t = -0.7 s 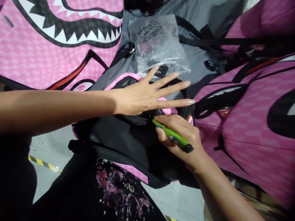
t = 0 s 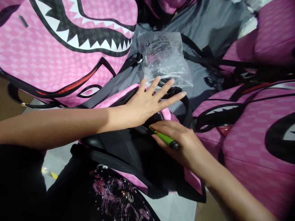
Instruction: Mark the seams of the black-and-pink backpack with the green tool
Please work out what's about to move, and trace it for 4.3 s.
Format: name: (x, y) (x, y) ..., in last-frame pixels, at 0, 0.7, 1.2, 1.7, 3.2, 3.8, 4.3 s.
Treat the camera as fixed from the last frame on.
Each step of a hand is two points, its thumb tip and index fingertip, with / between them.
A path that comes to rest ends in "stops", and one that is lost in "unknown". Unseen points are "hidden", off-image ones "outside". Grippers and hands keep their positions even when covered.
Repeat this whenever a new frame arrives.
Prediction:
green marking tool: (165, 138) (166, 136) (164, 147) (169, 153) (169, 150) (172, 152) (173, 152)
black-and-pink backpack: (141, 144) (139, 143) (141, 144) (147, 149) (148, 148) (150, 148) (152, 148)
left hand: (150, 115)/(183, 92) (149, 115)/(178, 93) (155, 118)/(183, 98) (164, 126)/(190, 109) (167, 123)/(189, 108) (165, 123)/(191, 109) (163, 123)/(189, 108)
right hand: (154, 134)/(149, 127) (154, 135)/(152, 127) (156, 141)/(153, 133) (161, 147)/(159, 141) (161, 142)/(161, 138) (161, 143)/(163, 141) (164, 143)/(164, 141)

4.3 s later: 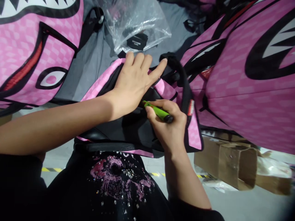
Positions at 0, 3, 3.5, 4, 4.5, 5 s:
green marking tool: (159, 112) (111, 115) (113, 114) (114, 113) (115, 113) (117, 114)
black-and-pink backpack: (139, 117) (131, 120) (86, 104) (117, 112) (136, 117) (136, 120)
left hand: (143, 88)/(165, 61) (91, 97)/(90, 59) (100, 85)/(98, 66) (92, 91)/(92, 61) (90, 95)/(95, 61) (89, 93)/(96, 61)
right hand: (148, 108)/(148, 106) (103, 119)/(105, 110) unknown

